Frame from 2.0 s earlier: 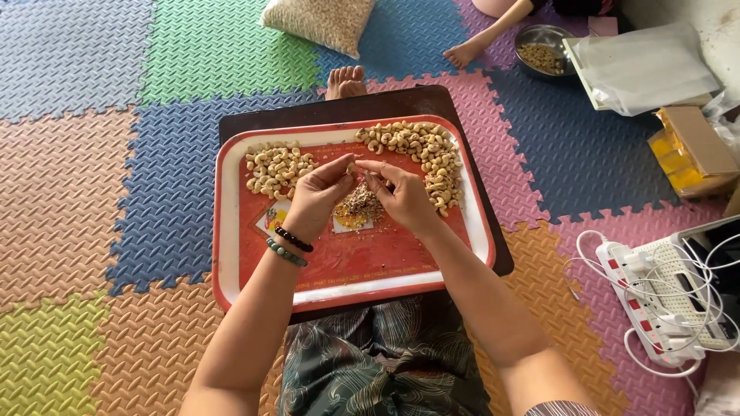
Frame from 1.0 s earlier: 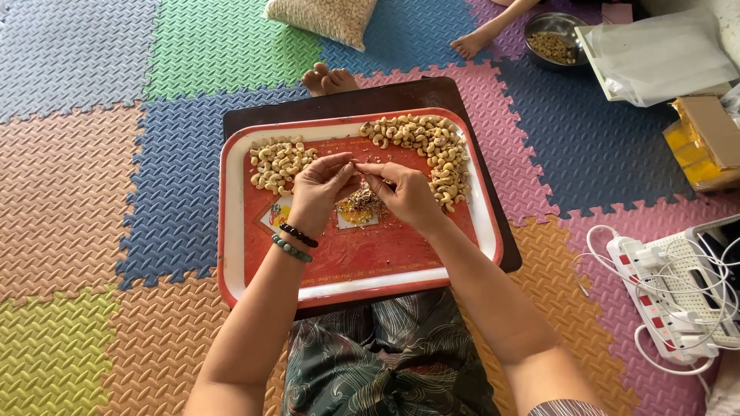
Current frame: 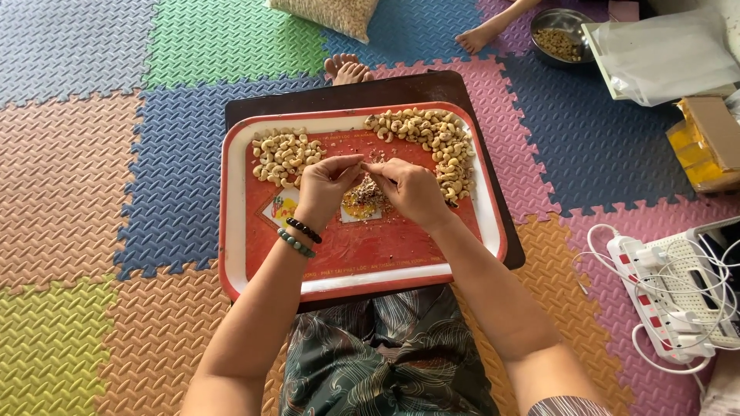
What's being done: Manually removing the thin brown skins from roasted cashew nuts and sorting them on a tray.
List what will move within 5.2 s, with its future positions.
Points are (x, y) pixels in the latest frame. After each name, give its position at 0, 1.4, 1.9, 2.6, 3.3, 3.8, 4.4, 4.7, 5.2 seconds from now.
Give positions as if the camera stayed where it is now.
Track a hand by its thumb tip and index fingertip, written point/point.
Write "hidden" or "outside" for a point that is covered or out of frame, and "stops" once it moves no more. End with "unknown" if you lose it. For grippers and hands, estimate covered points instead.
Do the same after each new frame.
right hand: (371, 174)/(365, 169) (364, 168)/(362, 152) (370, 168)/(364, 157) (368, 169)/(362, 153) (373, 168)/(362, 159) (367, 168)/(359, 157) (372, 165)/(367, 159) (365, 167)/(359, 153) (371, 167)/(366, 163)

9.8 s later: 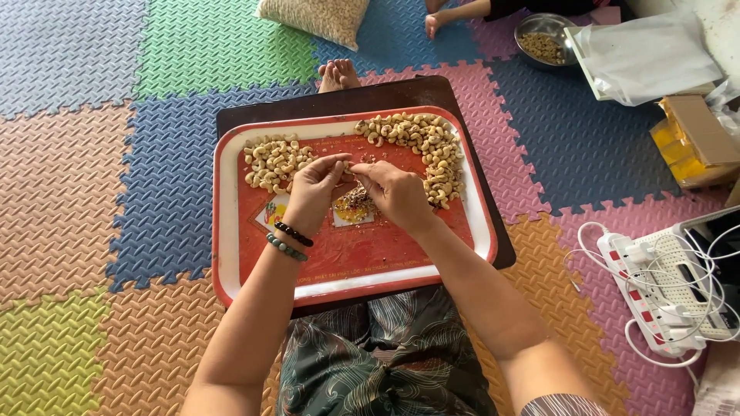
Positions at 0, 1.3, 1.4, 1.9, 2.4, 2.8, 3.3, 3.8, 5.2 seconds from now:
left hand: (338, 163)/(345, 155) (339, 164)/(348, 161) (340, 164)/(349, 162) (346, 168)/(351, 163) (350, 169)/(350, 156) (353, 167)/(352, 151) (355, 171)/(350, 153) (355, 172)/(351, 155) (349, 169)/(343, 160)
right hand: (358, 175)/(350, 171) (353, 177)/(349, 161) (356, 176)/(349, 160) (368, 175)/(354, 163) (362, 173)/(354, 162) (364, 164)/(357, 152) (359, 172)/(353, 154) (361, 170)/(355, 159) (369, 167)/(360, 156)

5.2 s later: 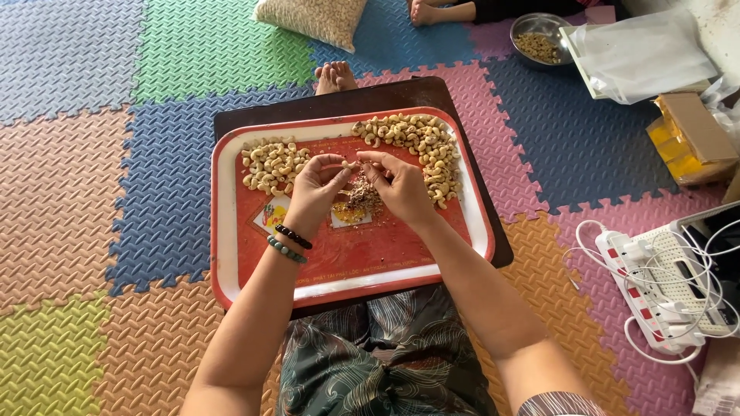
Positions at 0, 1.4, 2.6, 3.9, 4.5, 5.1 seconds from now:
left hand: (346, 168)/(340, 159) (349, 165)/(343, 158) (348, 166)/(340, 153) (322, 152)/(321, 155) (346, 172)/(346, 154) (346, 171)/(345, 153)
right hand: (366, 166)/(357, 156) (359, 170)/(350, 160) (363, 165)/(356, 157) (404, 199)/(397, 168) (352, 168)/(356, 136) (355, 169)/(350, 150)

